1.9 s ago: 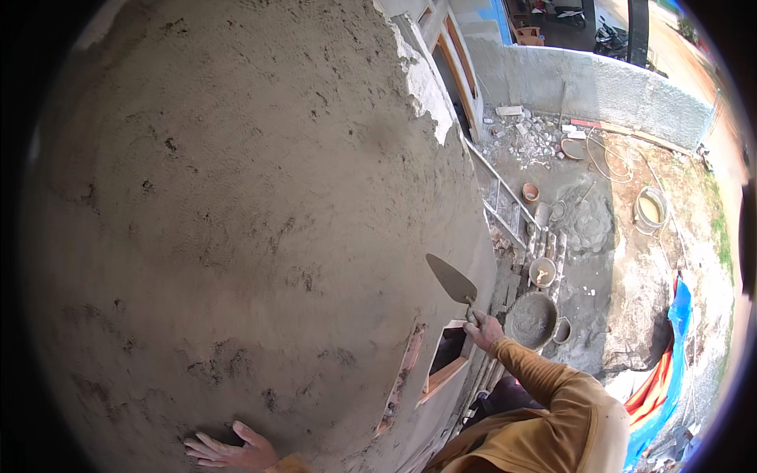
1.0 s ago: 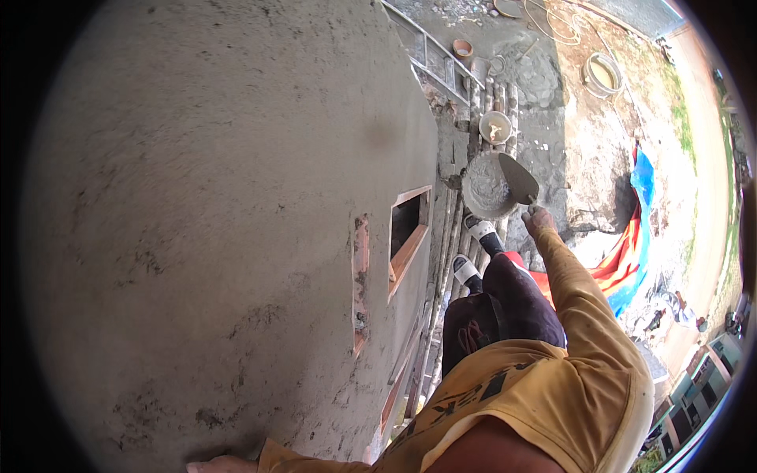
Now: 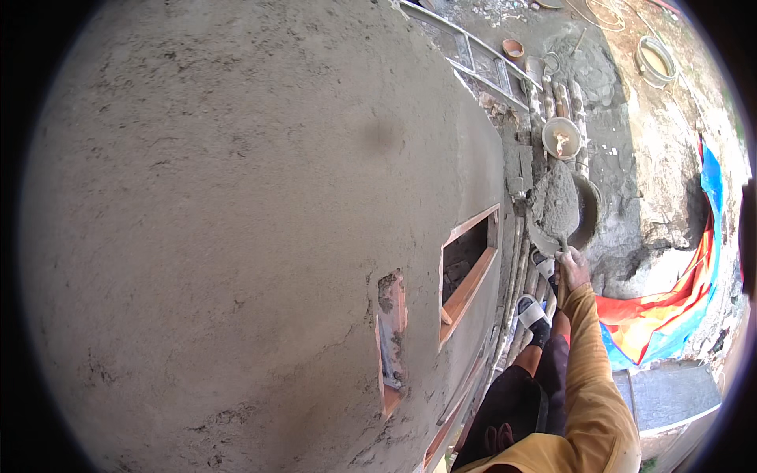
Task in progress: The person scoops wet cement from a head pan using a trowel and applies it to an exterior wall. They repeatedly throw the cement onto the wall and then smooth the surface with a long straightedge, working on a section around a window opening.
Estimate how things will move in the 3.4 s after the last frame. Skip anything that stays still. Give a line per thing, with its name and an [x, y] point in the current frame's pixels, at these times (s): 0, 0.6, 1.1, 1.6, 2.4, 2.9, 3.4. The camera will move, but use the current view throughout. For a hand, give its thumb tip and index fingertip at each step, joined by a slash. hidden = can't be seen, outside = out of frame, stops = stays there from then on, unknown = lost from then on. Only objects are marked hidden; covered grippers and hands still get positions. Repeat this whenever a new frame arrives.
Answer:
pointed steel trowel with wooden handle: [559, 210] [333, 217] [574, 207] [551, 217] [388, 274] [560, 215] [554, 224]
right hand: [560, 254]/[556, 256] [366, 267]/[381, 249] [563, 235]/[566, 239] [550, 257]/[549, 260] [415, 335]/[428, 326] [556, 234]/[560, 235] [553, 269]/[549, 271]

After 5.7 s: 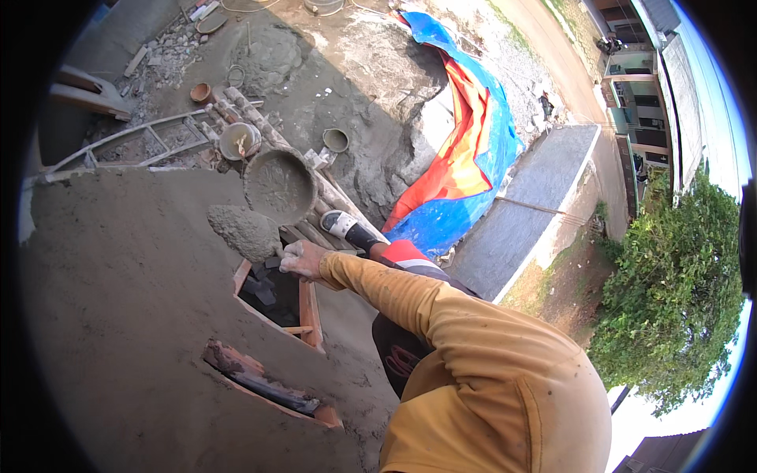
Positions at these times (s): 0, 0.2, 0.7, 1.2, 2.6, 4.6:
pointed steel trowel with wooden handle: [251, 234] [245, 247] outside hidden [265, 210] [254, 212]
right hand: [285, 268]/[292, 268] [280, 279]/[284, 284] [136, 66]/[133, 79] unknown

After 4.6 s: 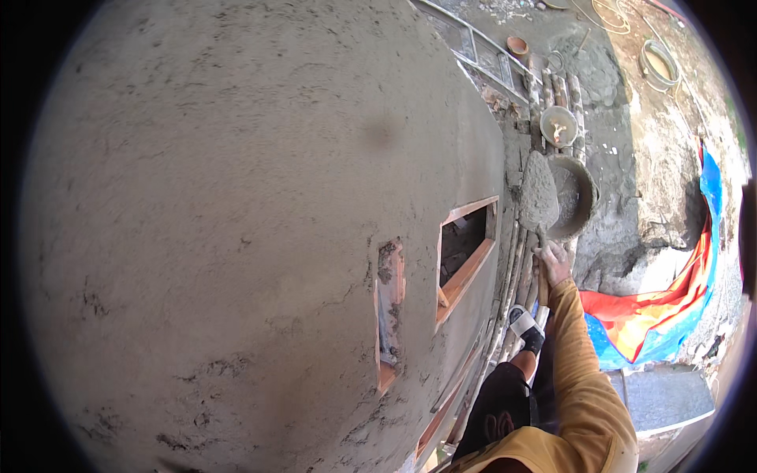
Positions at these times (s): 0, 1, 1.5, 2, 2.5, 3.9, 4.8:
pointed steel trowel with wooden handle: [539, 200] [495, 231] [553, 199] [540, 199] hidden [537, 204] [92, 102]
right hand: [539, 249]/[536, 249] [495, 288]/[508, 283] [550, 221]/[551, 221] [541, 248]/[536, 248] unknown

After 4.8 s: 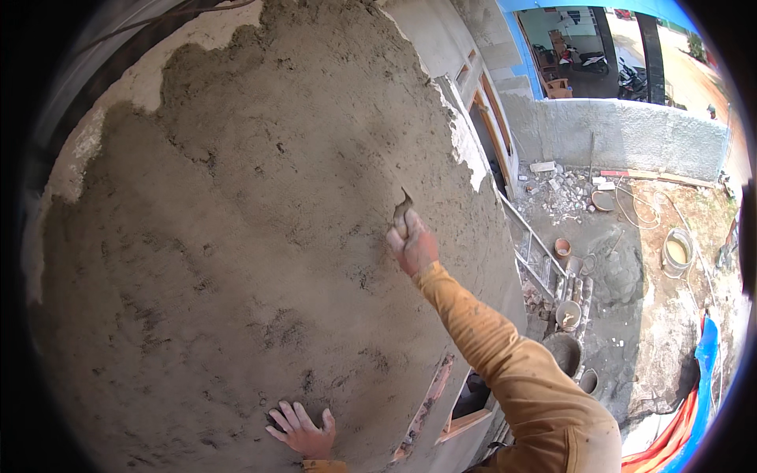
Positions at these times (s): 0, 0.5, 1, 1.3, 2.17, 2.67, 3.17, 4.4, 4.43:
pointed steel trowel with wooden handle: [402, 195] [553, 342] [575, 358] [579, 381] [567, 370] [599, 357] [551, 356] [529, 315] [541, 296]
round cement pan (bucket): [562, 354] [562, 354] [562, 354] [562, 354] [562, 354] [553, 362] [512, 402] [461, 427] [463, 425]
left hand: [323, 410]/[294, 402] [323, 418]/[296, 407] [313, 418]/[285, 407] [353, 428]/[336, 411] [486, 415]/[482, 412] [542, 358]/[529, 359] [492, 418]/[486, 416] [439, 440]/[434, 438] [438, 440]/[433, 439]
right hand: [401, 221]/[415, 212] [548, 381]/[555, 377] [569, 401]/[574, 395] [576, 406]/[578, 405] [573, 397]/[580, 394] [578, 379]/[581, 380] [549, 391]/[556, 385] [531, 357]/[521, 360] [542, 334]/[530, 336]

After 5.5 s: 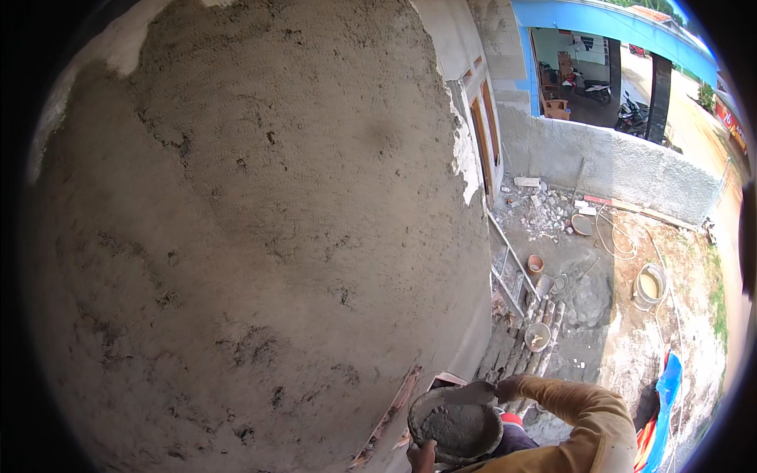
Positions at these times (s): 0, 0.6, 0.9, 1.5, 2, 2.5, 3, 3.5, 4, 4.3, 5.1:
pointed steel trowel with wooden handle: [471, 394] [479, 338] [624, 132] [367, 226] [454, 417] [546, 265] outside [449, 438] [427, 441] [602, 298] [433, 438]
round cement pan (bucket): [455, 426] [451, 412] [440, 421] [437, 424] [453, 418] [441, 423] [435, 436] [425, 456] [412, 462] [406, 465] [424, 456]
left hand: [435, 441]/[424, 439] [429, 428]/[415, 427] [420, 436]/[411, 436] [420, 440]/[413, 441] [428, 435]/[423, 437] [418, 438]/[414, 438] [416, 454]/[409, 453] [402, 468]/[400, 465] outside/[385, 470] outside/[384, 472] [405, 469]/[403, 468]
right hand: [495, 403]/[497, 397] [502, 375]/[491, 377] [585, 157]/[579, 152] [390, 305]/[401, 297] [479, 431]/[481, 432] [537, 314]/[525, 303] [424, 69]/[445, 59] [465, 452]/[472, 444] [450, 469]/[441, 470] [550, 350]/[544, 321] [463, 445]/[469, 438]

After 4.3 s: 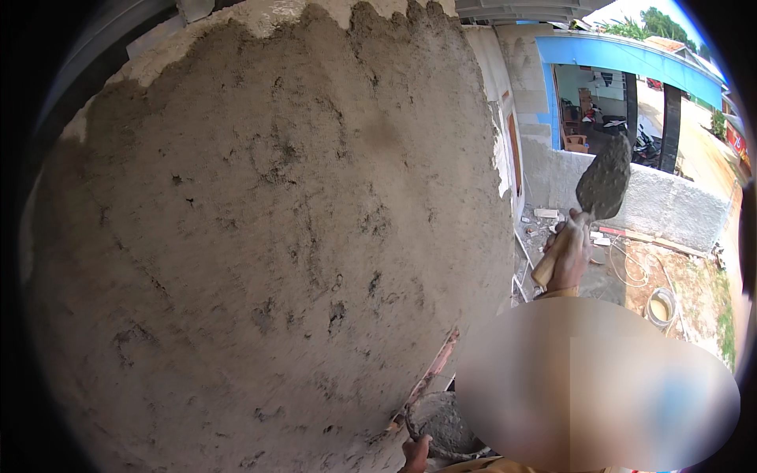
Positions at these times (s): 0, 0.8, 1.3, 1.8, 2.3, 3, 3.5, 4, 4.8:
pointed steel trowel with wooden handle: [601, 186] [475, 391] [475, 401] [636, 239] [424, 381] [475, 383] [698, 115] [387, 232] [437, 467]
round cement pan (bucket): [444, 426] [462, 416] [465, 416] [454, 435] [441, 445] [446, 432] [440, 444] [428, 447] [419, 462]
left hand: [431, 434]/[419, 436] [443, 430]/[440, 431] [442, 432]/[437, 430] [428, 448]/[426, 448] [417, 456]/[415, 452] [423, 445]/[417, 440] [416, 455]/[409, 452] [407, 462]/[405, 464] [399, 471]/[397, 468]
right hand: [579, 222]/[572, 212] [504, 395]/[508, 391] [503, 416]/[501, 421] [571, 267]/[577, 259] [452, 419]/[457, 412] [491, 418]/[481, 420] [602, 109]/[621, 109] [378, 314]/[396, 312] outside/[462, 471]

